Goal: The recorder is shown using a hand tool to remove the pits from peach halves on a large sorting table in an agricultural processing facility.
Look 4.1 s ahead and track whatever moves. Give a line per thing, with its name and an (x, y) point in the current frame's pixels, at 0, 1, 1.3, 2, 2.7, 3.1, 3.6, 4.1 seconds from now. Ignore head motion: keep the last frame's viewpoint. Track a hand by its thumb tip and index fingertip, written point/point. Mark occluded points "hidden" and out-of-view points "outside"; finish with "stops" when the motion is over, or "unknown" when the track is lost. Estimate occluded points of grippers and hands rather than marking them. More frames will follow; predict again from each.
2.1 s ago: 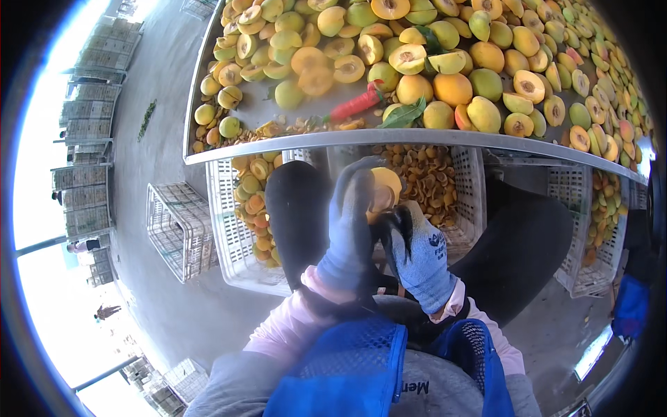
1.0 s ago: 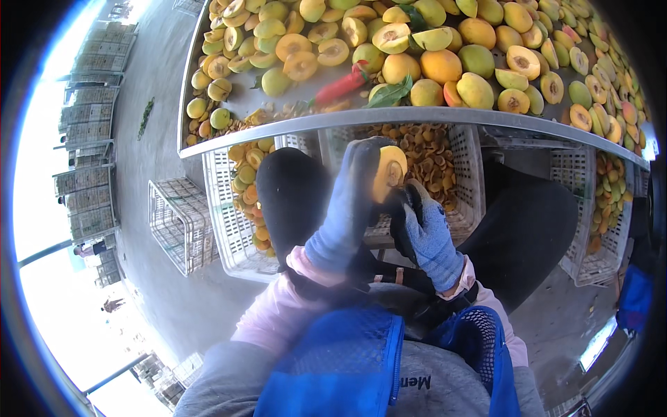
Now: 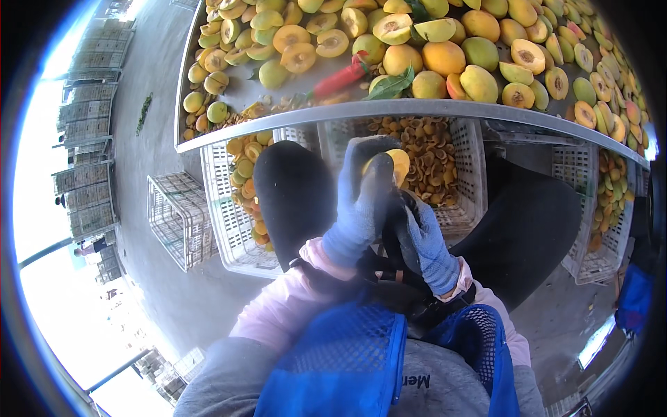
metal pitting tool with dark handle: (397, 206) (387, 215) (386, 221) (383, 229) (414, 210) (409, 202) (405, 181) (409, 171)
yellow peach half: (390, 168) (383, 179) (384, 186) (383, 202) (364, 199) (245, 216) hidden hidden
green-skinned peach half: (273, 73) (273, 73) (273, 73) (273, 73) (273, 73) (273, 73) (272, 66) (308, 106)
left hand: (389, 158)/(391, 139) (391, 184)/(402, 163) (388, 184)/(401, 170) (385, 188)/(400, 184) (352, 182)/(363, 178) (234, 210)/(240, 199) (298, 75)/(269, 54) (314, 124)/(291, 89)
right hand: (397, 206)/(385, 193) (394, 205)/(393, 234) (395, 208)/(401, 232) (395, 219)/(390, 247) (424, 199)/(414, 221) (422, 194)/(407, 217) (411, 182)/(394, 204) (406, 181)/(391, 198)

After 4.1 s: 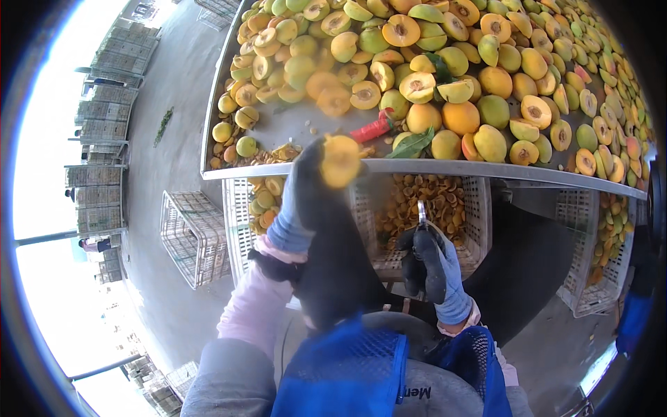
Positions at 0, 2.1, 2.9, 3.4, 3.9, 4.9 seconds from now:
metal pitting tool with dark handle: (422, 222) (385, 274) (417, 220) (403, 233) (407, 254) (409, 227)
green-skinned peach half: (340, 161) (383, 245) hidden hidden hidden hidden
orange peach half: (333, 101) (333, 101) (329, 95) (398, 208) (403, 231) hidden
large orange peach half: (323, 84) (323, 84) (323, 84) (323, 84) (323, 84) (319, 106)
left hand: (342, 175)/(324, 142) (376, 247)/(378, 234) (346, 104)/(330, 96) (383, 190)/(400, 189) (392, 211)/(403, 208) (334, 116)/(316, 90)
right hand: (420, 231)/(405, 244) (396, 257)/(384, 294) (423, 221)/(404, 241) (397, 242)/(402, 227) (402, 259)/(397, 247) (416, 227)/(398, 249)

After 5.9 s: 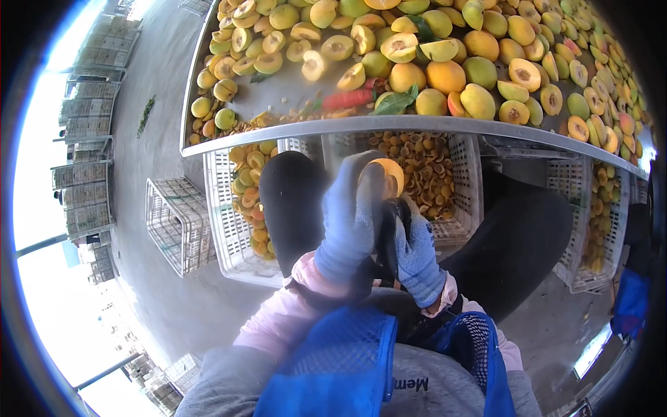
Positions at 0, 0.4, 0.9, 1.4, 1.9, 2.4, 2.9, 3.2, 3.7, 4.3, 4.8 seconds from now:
metal pitting tool with dark handle: (390, 208) (397, 213) (393, 222) (392, 190) (392, 197) (395, 224) (397, 222) (380, 199) (386, 191) (413, 182) (401, 214)
large orange peach half: (384, 179) (401, 193) (270, 187) hidden hidden hidden hidden hidden hidden hidden hidden
pale yellow peach half: (314, 65) (314, 65) (314, 65) (311, 59) (388, 162) (402, 192) hidden hidden hidden hidden hidden
small yellow-green peach half: (351, 77) (351, 77) (351, 77) (351, 77) (351, 77) (351, 77) (351, 77) (351, 77) (385, 161) (387, 176) (388, 189)
left hand: (372, 170)/(376, 154) (391, 179)/(397, 170) (268, 172)/(275, 163) (324, 69)/(312, 56) (378, 146)/(390, 145) (404, 169)/(409, 178) (255, 161)/(245, 153) (349, 79)/(328, 62) (385, 159)/(381, 141) (397, 177)/(396, 156) (368, 171)/(383, 168)
right hand: (385, 215)/(385, 202) (405, 220)/(382, 238) (407, 205)/(401, 228) (398, 192)/(380, 214) (387, 206)/(388, 193) (405, 215)/(380, 243) (401, 207)/(395, 230) (388, 202)/(373, 227) (387, 205)/(394, 192) (400, 202)/(408, 185) (386, 229)/(397, 214)

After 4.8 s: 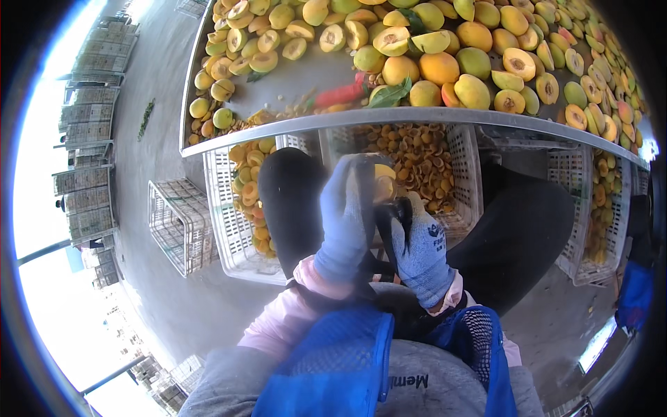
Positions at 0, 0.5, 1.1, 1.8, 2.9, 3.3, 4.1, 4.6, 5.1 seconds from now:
metal pitting tool with dark handle: (397, 206) (395, 211) (377, 227) (389, 190) (417, 169) (436, 166) (390, 215) stops
yellow peach half: hidden hidden hidden hidden (336, 74) (393, 193) (384, 188) (390, 189) (393, 192)
left hand: (362, 164)/(377, 161) (370, 164)/(385, 166) (379, 182)/(382, 180) (288, 23)/(269, 8) (359, 104)/(333, 43) (396, 209)/(389, 159) (364, 178)/(376, 177) (389, 186)/(395, 170) (384, 180)/(386, 174)
right hand: (383, 222)/(394, 207) (385, 230)/(387, 207) (384, 216)/(372, 250) (400, 190)/(382, 209) (414, 173)/(397, 189) (408, 192)/(398, 177) (382, 230)/(385, 210) (392, 221)/(375, 232) (390, 217)/(382, 241)

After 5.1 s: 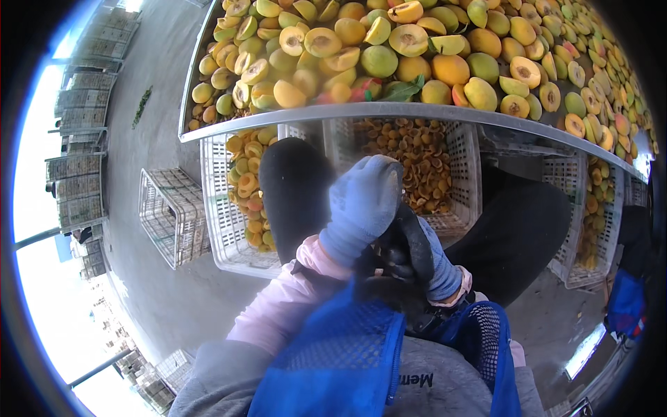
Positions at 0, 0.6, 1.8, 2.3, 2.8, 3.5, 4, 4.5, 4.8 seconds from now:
metal pitting tool with dark handle: (399, 207) (399, 209) (422, 189) (425, 182) (469, 148) hidden hidden hidden (462, 182)
yellow-green peach half: hidden hidden hidden (371, 45) (437, 147) hidden hidden hidden (514, 248)
left hand: (394, 171)/(396, 165) (399, 177)/(411, 177) (270, 150)/(260, 138) (389, 54)/(374, 32) (425, 175)/(436, 133) (473, 400)/(550, 357) unknown
right hand: (397, 209)/(388, 233) (407, 210)/(391, 240) (424, 197)/(405, 211) (432, 179)/(410, 200) (477, 159)/(445, 170) (488, 216)/(464, 215) (466, 215)/(445, 223) (452, 199)/(432, 203) (455, 194)/(435, 196)

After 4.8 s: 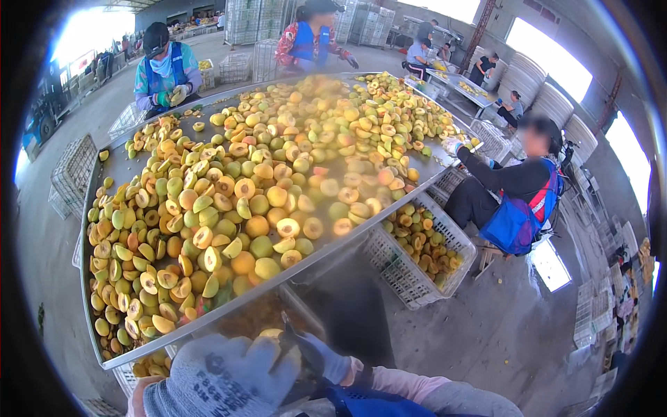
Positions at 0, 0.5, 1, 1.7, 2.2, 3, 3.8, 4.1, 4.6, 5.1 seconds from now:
metal pitting tool with dark handle: (287, 325) (255, 321) (418, 189) (266, 316) (260, 365) (263, 358) (267, 350) (263, 350) (255, 340) (270, 343)
yellow-green peach half: (273, 342) (253, 349) (233, 349) (233, 336) (243, 353) (258, 344) (159, 380) hidden hidden hidden
left hand: (287, 394)/(290, 352) (242, 341)/(249, 334) (223, 339)/(230, 340) (214, 333)/(225, 324) (224, 350)/(237, 337) (249, 341)/(252, 331) (162, 374)/(151, 371) (175, 317)/(154, 318) (172, 323)/(150, 310) (180, 305)/(172, 295)
right hand: (285, 335)/(280, 343) (259, 342)/(249, 331) (423, 158)/(413, 158) (267, 330)/(262, 329) (261, 373)/(262, 365) (268, 360)/(271, 384) (276, 346)/(273, 363) (271, 347)/(269, 366) (262, 337)/(260, 359) (276, 342)/(276, 359)

